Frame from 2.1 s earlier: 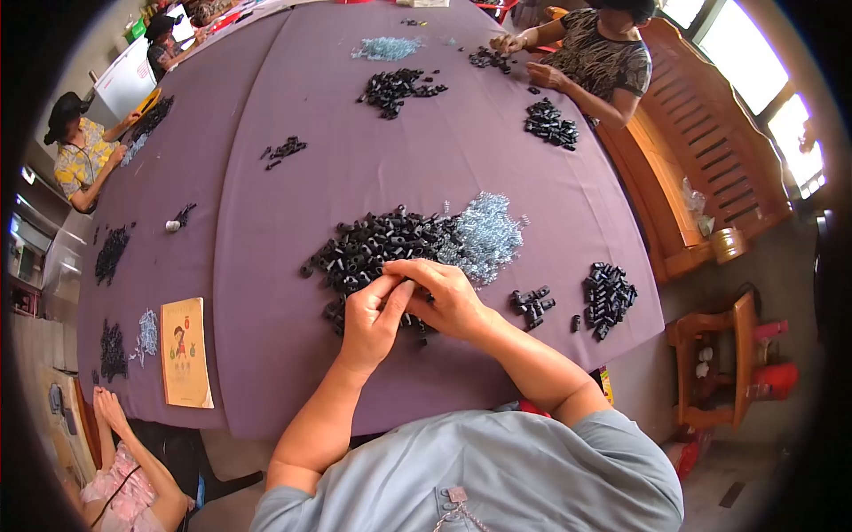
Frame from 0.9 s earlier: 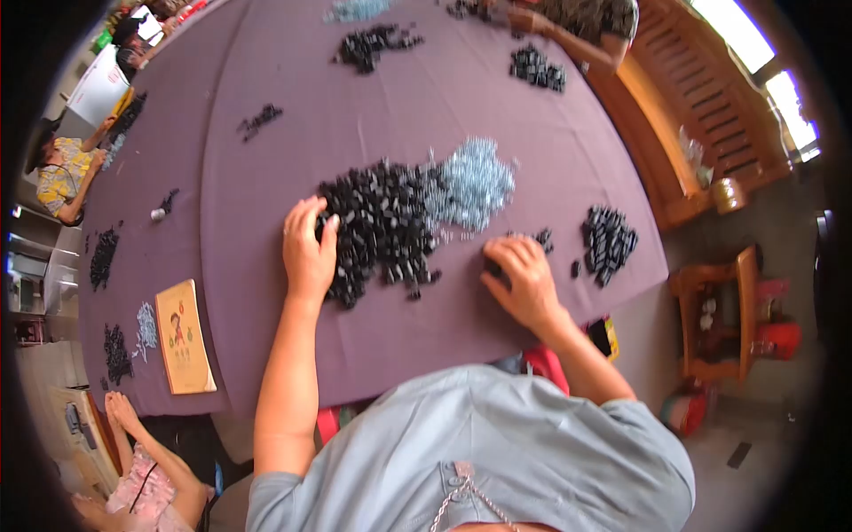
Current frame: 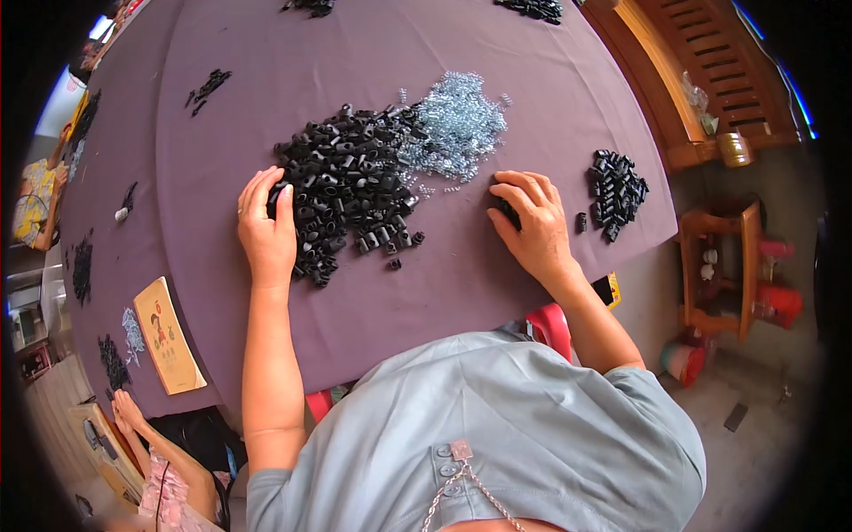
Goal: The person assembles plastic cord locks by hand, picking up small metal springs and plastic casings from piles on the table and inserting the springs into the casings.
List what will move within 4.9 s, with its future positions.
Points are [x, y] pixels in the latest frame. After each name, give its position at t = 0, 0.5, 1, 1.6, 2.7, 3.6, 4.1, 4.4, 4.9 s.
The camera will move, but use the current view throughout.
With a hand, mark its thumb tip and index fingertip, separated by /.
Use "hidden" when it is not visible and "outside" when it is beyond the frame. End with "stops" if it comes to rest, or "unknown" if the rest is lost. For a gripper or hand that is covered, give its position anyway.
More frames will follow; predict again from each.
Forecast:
black cord lock casing: [274, 197] [265, 204] [254, 189] [345, 226] [366, 228] stops
small metal spring: hidden hidden hidden hidden [432, 147] [485, 182] [419, 214] [357, 219] [357, 219]
left hand: [287, 187]/[280, 173] [280, 190]/[274, 176] [258, 191]/[252, 184] [350, 235]/[345, 216] [369, 236]/[364, 219] stops
right hand: [497, 213]/[498, 189] [463, 218]/[455, 198] [452, 212]/[449, 195] [427, 172]/[434, 160] [439, 155]/[434, 145] [495, 183]/[497, 170] [434, 218]/[436, 206] [370, 216]/[368, 208] [374, 216]/[363, 210]

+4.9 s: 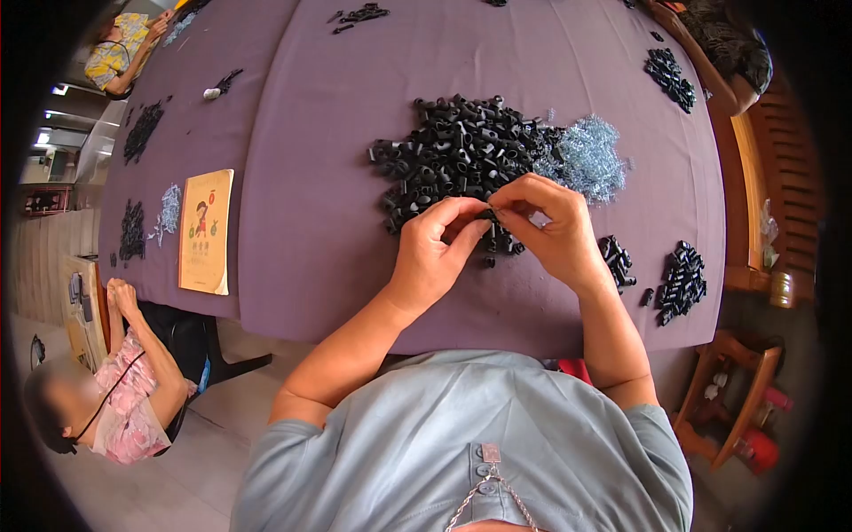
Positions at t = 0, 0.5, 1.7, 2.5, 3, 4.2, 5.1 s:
black cord lock casing: [485, 213] [475, 202] [383, 161] [438, 182] [471, 204] [487, 221] [481, 218]
small metal spring: [489, 206] [483, 201] hidden [440, 181] [473, 203] hidden hidden
left hand: [483, 224]/[484, 206] [470, 211]/[471, 197] [383, 167]/[388, 157] [435, 190]/[437, 173] [466, 211]/[474, 197] [482, 229]/[491, 217] [479, 225]/[484, 213]
right hand: [505, 211]/[498, 201] [505, 208]/[497, 193] [464, 237]/[455, 223] [447, 258]/[441, 247] [497, 208]/[489, 196] [500, 217]/[493, 209] [494, 218]/[488, 213]

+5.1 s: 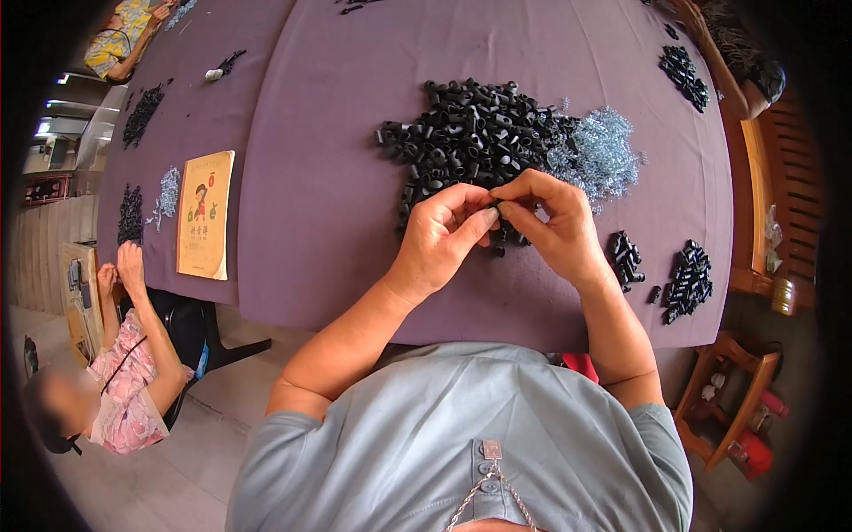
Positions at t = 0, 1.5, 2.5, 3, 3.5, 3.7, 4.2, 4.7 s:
left hand: [492, 213]/[497, 201] [502, 200]/[519, 200] [498, 197]/[521, 200] [504, 199]/[524, 200] [504, 191]/[525, 196] [507, 192]/[526, 200] [506, 194]/[523, 209] [509, 195]/[527, 196]
right hand: [507, 207]/[501, 201] [494, 221]/[501, 171] [492, 227]/[498, 177] [495, 224]/[498, 174] [493, 224]/[501, 171] [494, 225]/[500, 174] [491, 228]/[499, 187] [496, 224]/[502, 174]

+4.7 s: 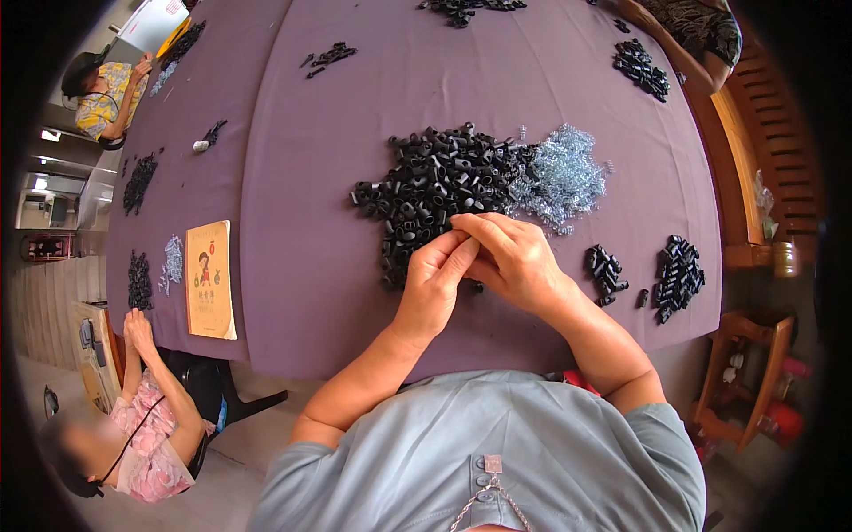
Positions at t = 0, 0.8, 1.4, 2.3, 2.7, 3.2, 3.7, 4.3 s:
black cord lock casing: hidden hidden [522, 290] hidden hidden [578, 273] stops
black cord lock casing: hidden hidden hidden [390, 279] [384, 284] [433, 265] [452, 241] [447, 247]
small metal spring: hidden hidden hidden hidden hidden [440, 260] [467, 235] [456, 251]
left hand: [469, 238]/[488, 235] [475, 246]/[494, 242] [381, 272]/[396, 266] [383, 286]/[381, 273] [388, 287]/[383, 277] [423, 276]/[428, 261] [451, 249]/[454, 233] [441, 252]/[442, 235]
right hand: [465, 265]/[460, 220] [468, 263]/[457, 223] [511, 299]/[514, 272] [557, 271]/[559, 253] [533, 256]/[538, 250] [454, 262]/[451, 254] [477, 233]/[473, 225] [468, 250]/[465, 244]

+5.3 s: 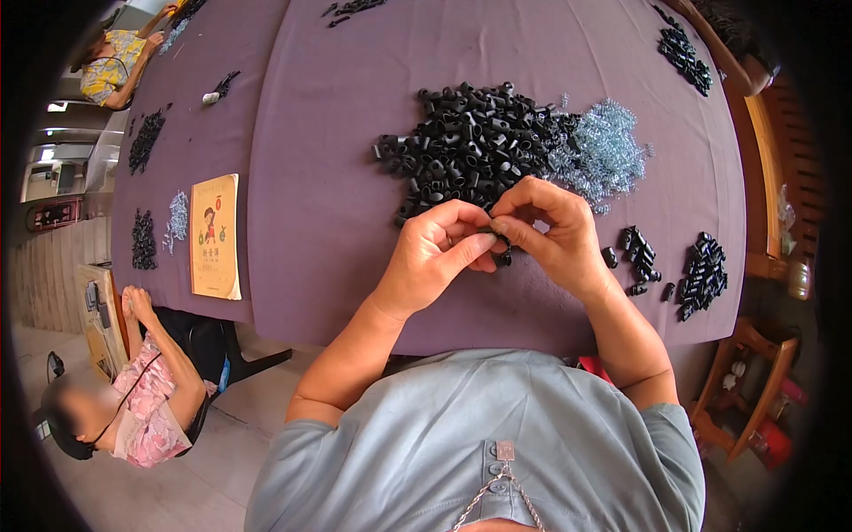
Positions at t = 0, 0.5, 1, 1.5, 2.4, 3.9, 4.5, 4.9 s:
black cord lock casing: [487, 231] [484, 222] [480, 219] [467, 200] [410, 174] [426, 183] [439, 193] [477, 216]
small metal spring: [491, 223] [492, 220] [488, 219] hidden hidden hidden [440, 190] hidden
black cord lock plunger: hidden hidden hidden hidden hidden hidden [482, 216] [503, 207]
left hand: [488, 234]/[492, 224] [480, 224]/[487, 214] [481, 224]/[485, 209] [461, 207]/[466, 198] [411, 182]/[413, 175] [426, 190]/[430, 183] [441, 202]/[440, 189] [477, 225]/[480, 210]
right hand: [500, 224]/[499, 216] [502, 221]/[497, 214] [505, 217]/[500, 213] [496, 224]/[481, 197] [478, 250]/[465, 226] [450, 303]/[444, 287] [493, 218]/[488, 208] [513, 200]/[502, 202]

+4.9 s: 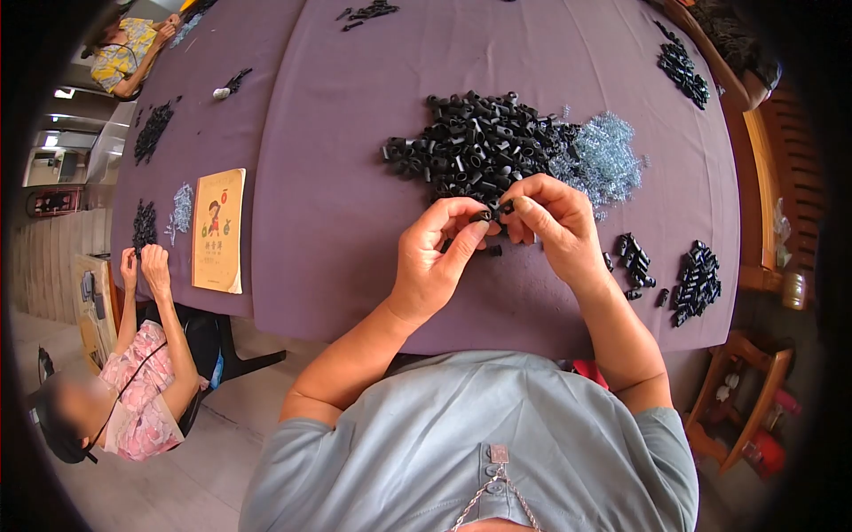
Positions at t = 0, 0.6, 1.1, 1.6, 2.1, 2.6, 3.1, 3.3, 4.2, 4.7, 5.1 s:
black cord lock casing: [481, 215] [488, 221] [489, 220] [501, 217] [498, 198] hidden hidden hidden hidden hidden hidden
left hand: [481, 224]/[484, 210] [488, 229]/[490, 216] [486, 227]/[490, 215] [500, 226]/[503, 214] [491, 203]/[501, 197] [500, 218]/[521, 214] [498, 216]/[517, 214] [501, 212]/[518, 211] [498, 220]/[516, 216] [505, 218]/[520, 209] [509, 221]/[522, 215]
right hand: [515, 201]/[504, 203] [508, 209]/[499, 213] [504, 210]/[496, 214] [513, 209]/[508, 213] [499, 238]/[497, 176] [495, 236]/[495, 185] stops

